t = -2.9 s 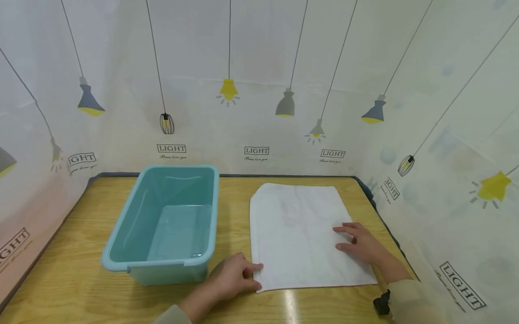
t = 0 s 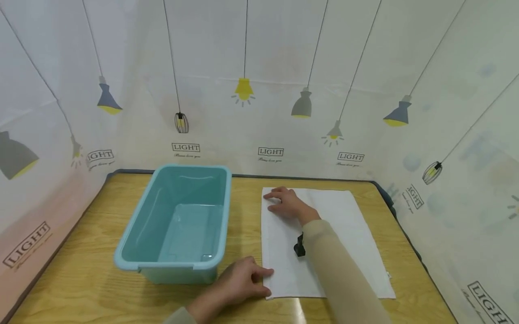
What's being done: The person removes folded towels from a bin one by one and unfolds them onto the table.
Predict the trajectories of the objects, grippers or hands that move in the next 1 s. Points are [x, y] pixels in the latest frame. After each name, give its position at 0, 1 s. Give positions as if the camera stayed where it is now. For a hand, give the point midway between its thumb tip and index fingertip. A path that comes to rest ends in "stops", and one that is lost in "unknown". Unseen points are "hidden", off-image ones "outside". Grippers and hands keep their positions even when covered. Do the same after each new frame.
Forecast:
right hand: [267, 201] [310, 201]

